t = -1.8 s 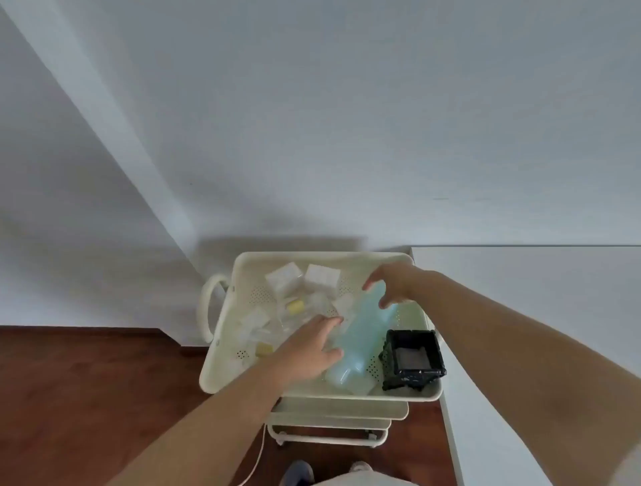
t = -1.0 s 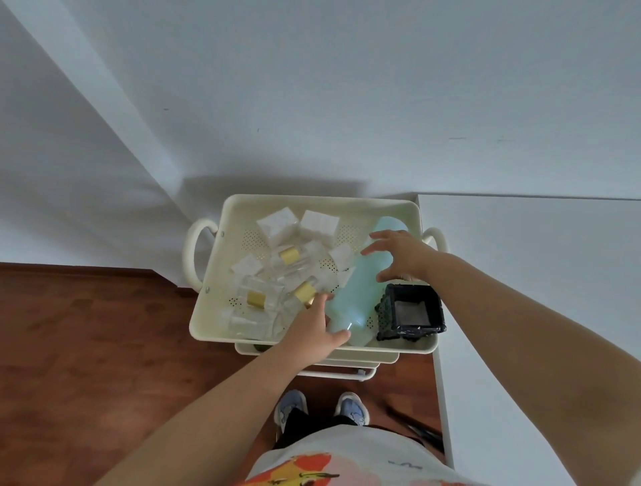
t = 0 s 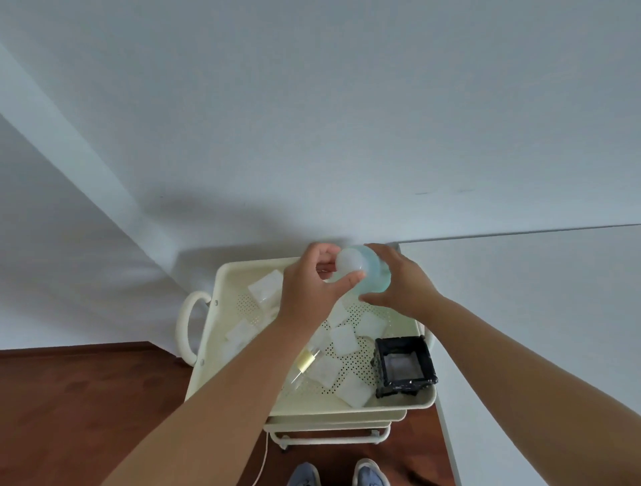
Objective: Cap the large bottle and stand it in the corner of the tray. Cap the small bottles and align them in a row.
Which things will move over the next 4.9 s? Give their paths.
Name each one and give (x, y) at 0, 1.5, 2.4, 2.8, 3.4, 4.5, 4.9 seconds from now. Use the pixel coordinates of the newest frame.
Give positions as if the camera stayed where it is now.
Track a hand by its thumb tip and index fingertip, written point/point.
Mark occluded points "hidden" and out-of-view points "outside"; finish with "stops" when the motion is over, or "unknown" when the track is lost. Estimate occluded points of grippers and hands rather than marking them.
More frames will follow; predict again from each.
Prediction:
large turquoise bottle: (363, 271) (387, 242) stops
small clear bottle with gold collar: (282, 317) (282, 317) (289, 316) (277, 295) (330, 268) stops
small clear bottle with gold collar: (303, 362) (303, 362) (303, 362) (305, 342) (351, 280) (339, 265) (339, 265)
thick white block: (306, 283) (306, 283) (306, 283) (306, 283) (306, 283) (306, 283) (289, 278)
left hand: (363, 274)/(339, 254) (283, 318)/(287, 298) (294, 333)/(286, 301) (285, 306)/(282, 287) (341, 290)/(323, 261) (275, 318)/(274, 293) (260, 316)/(255, 295)
right hand: (358, 300)/(364, 248) (358, 288)/(361, 265) (328, 354)/(311, 334) (324, 343)/(316, 315) (356, 286)/(348, 260) (324, 299)/(318, 277) (297, 298)/(289, 268)

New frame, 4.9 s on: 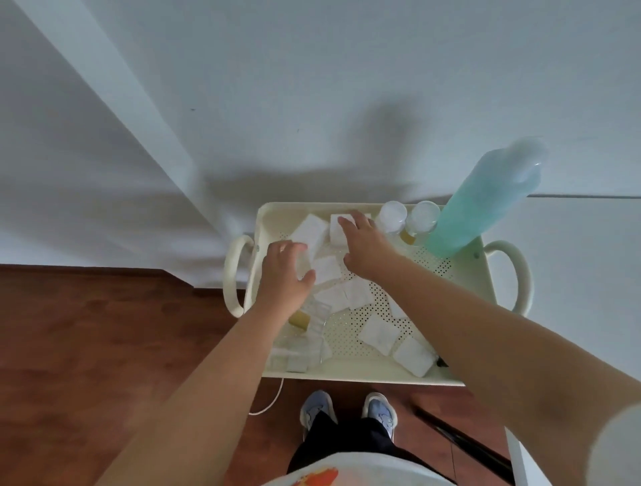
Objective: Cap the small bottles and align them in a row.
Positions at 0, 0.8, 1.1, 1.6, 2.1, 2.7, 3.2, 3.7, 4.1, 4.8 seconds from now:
small clear bottle with gold collar: (301, 320) hidden hidden (291, 324) (287, 293) (354, 216) (355, 227) (359, 222) stops
small clear bottle: (297, 354) (297, 354) (297, 354) (299, 354) (299, 345) (289, 232) (331, 223) stops
thick white block: (309, 234) (335, 272) (332, 280) (331, 276) (331, 276) (331, 276) (331, 276) (331, 276) (335, 275) (288, 241)
thick white block: (343, 228) (361, 291) (358, 300) (365, 296) (365, 296) (365, 296) (365, 296) (365, 296) (368, 298) (360, 266)
left hand: (311, 271)/(305, 246) (339, 292)/(322, 259) (328, 300)/(312, 267) (293, 361)/(281, 332) (296, 371)/(280, 340) (306, 255)/(287, 212) (325, 242)/(329, 204) (341, 245)/(311, 189) (341, 293)/(327, 253) (293, 262)/(273, 221)
right hand: (352, 253)/(343, 217) (363, 307)/(365, 272) (351, 313)/(354, 282) (293, 320)/(278, 291) (283, 317)/(279, 268) (343, 235)/(362, 193) (361, 237)/(350, 202) (387, 246)/(405, 190) (376, 295)/(381, 261) (356, 285)/(358, 243)

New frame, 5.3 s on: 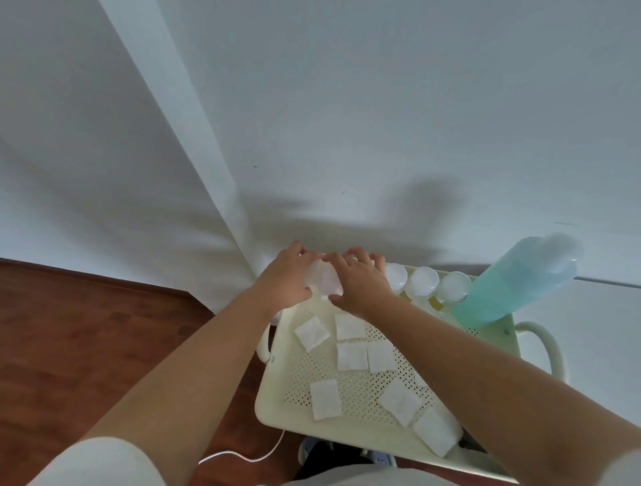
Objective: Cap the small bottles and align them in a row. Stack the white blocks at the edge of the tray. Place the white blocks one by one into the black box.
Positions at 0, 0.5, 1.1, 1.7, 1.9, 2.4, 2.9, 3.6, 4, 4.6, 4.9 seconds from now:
thin white square pad: (312, 333) (312, 333) (312, 333) (312, 333) (322, 335) (326, 347) (323, 348) (454, 360) (473, 373) (470, 387) (500, 401)
thin white square pad: (352, 356) (352, 356) (352, 356) (352, 356) (352, 356) (351, 360) (380, 351) (548, 389) (551, 442) (525, 435) (551, 445)
left hand: (308, 288)/(319, 255) (306, 278)/(323, 251) (308, 276)/(325, 249) (318, 334)/(327, 315) (309, 335)/(317, 326) (331, 350)/(321, 334) (322, 349)/(315, 344) (445, 368)/(456, 356) (462, 372)/(459, 337) (458, 385)/(459, 354) (484, 396)/(490, 360)
right hand: (331, 294)/(325, 256) (333, 279)/(335, 259) (331, 288)/(334, 258) (356, 350)/(352, 341) (351, 348)/(355, 329) (351, 355)/(356, 351) (377, 355)/(372, 335) (558, 396)/(569, 384) (559, 431)/(572, 428) (536, 420)/(524, 414) (558, 403)/(573, 373)

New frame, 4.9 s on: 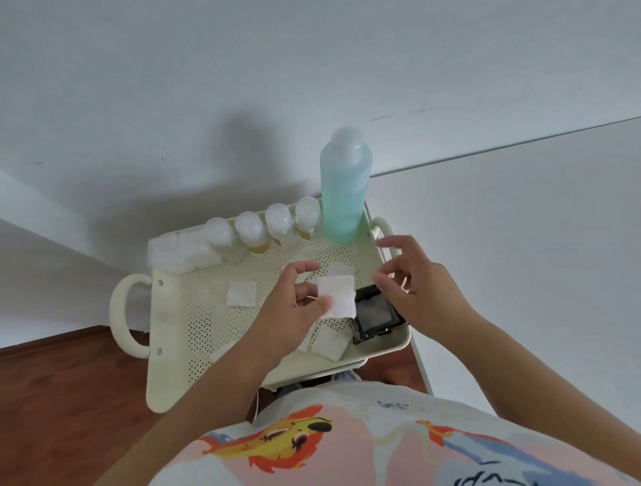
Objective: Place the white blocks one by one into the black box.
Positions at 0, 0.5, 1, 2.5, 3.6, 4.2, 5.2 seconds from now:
thin white square pad: (337, 297) (380, 294) (364, 313) hidden hidden hidden hidden
thin white square pad: (222, 353) (222, 353) hidden (236, 347) (313, 306) (364, 303) (373, 311)
thin white square pad: (298, 334) (298, 334) (298, 334) (276, 332) (369, 311) hidden hidden
left hand: (328, 298)/(322, 267) (349, 286)/(337, 252) (277, 312)/(275, 300) (231, 347)/(223, 328) (308, 307)/(310, 297) (355, 299)/(351, 281) (308, 331)/(305, 322)
right hand: (374, 278)/(376, 248) (391, 289)/(381, 265) (373, 302)/(363, 304) (280, 331)/(272, 319) (374, 308)/(361, 299) (372, 303)/(376, 282) (344, 272)/(339, 261)

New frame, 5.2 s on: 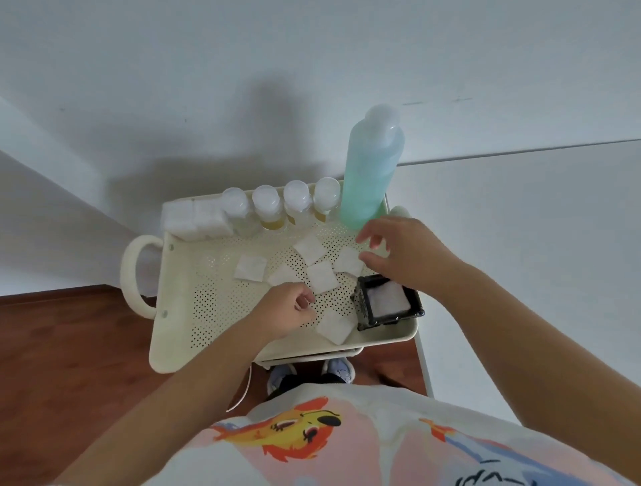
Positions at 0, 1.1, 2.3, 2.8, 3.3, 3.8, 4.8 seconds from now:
thin white square pad: (335, 326) (293, 301) (301, 285) (309, 276) (340, 279) (380, 301) (383, 300)
thin white square pad: (350, 262) (346, 249) (384, 286) (384, 300) (381, 298) hidden hidden
left hand: (314, 312)/(312, 303) (293, 309)/(295, 308) (302, 295)/(303, 289) (315, 289)/(311, 272) (340, 289)/(338, 273) (362, 282)/(356, 264) (287, 304)/(288, 289)
right hand: (362, 256)/(358, 245) (354, 256)/(351, 241) (391, 296)/(383, 261) (388, 295)/(384, 284) (385, 294)/(381, 270) (393, 291)/(383, 280) (323, 277)/(323, 260)

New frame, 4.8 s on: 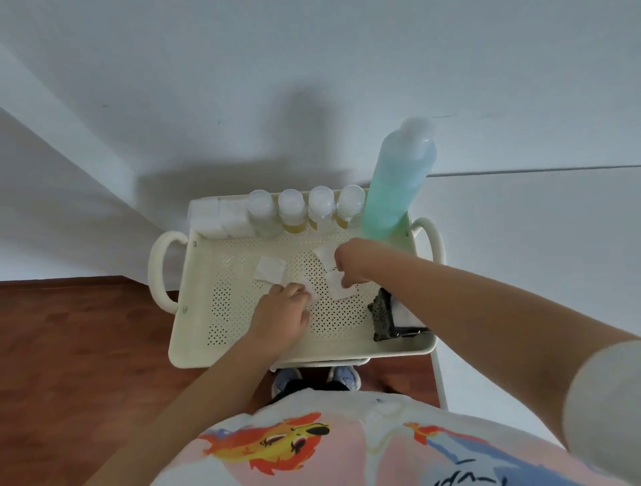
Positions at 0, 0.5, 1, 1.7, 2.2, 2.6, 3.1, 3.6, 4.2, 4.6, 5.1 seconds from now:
thin white square pad: (270, 270) (270, 270) (270, 270) (270, 270) (270, 270) (270, 270) (270, 270) (273, 271) (285, 290) (293, 283) (312, 277)
thin white square pad: (306, 292) (297, 299) (311, 291) (367, 274) (392, 285) (417, 309) (412, 310) (409, 315) stops
thin white square pad: (327, 256) (327, 256) (327, 256) (327, 256) (327, 256) (327, 256) (327, 256) (327, 256) (328, 255) (327, 267) (397, 274)
thin white square pad: (340, 285) (342, 287) (384, 261) (409, 309) (409, 315) hidden hidden hidden hidden hidden hidden
left hand: (306, 307)/(308, 293) (301, 311)/(290, 289) (314, 289)/(309, 298) (359, 283)/(361, 280) (380, 289)/(383, 290) (390, 281)/(389, 272) (328, 269)/(328, 265) (269, 268)/(266, 259) (285, 289)/(282, 282) (285, 284)/(285, 290) (303, 276)/(301, 269)
right hand: (344, 284)/(344, 266) (343, 282)/(343, 275) (381, 266)/(389, 260) (413, 311)/(418, 295) (423, 298)/(417, 298) (428, 300)/(430, 294) (412, 317)/(418, 308) (390, 290)/(389, 276) (340, 261)/(320, 244) (331, 264)/(330, 257) (389, 287)/(395, 276)

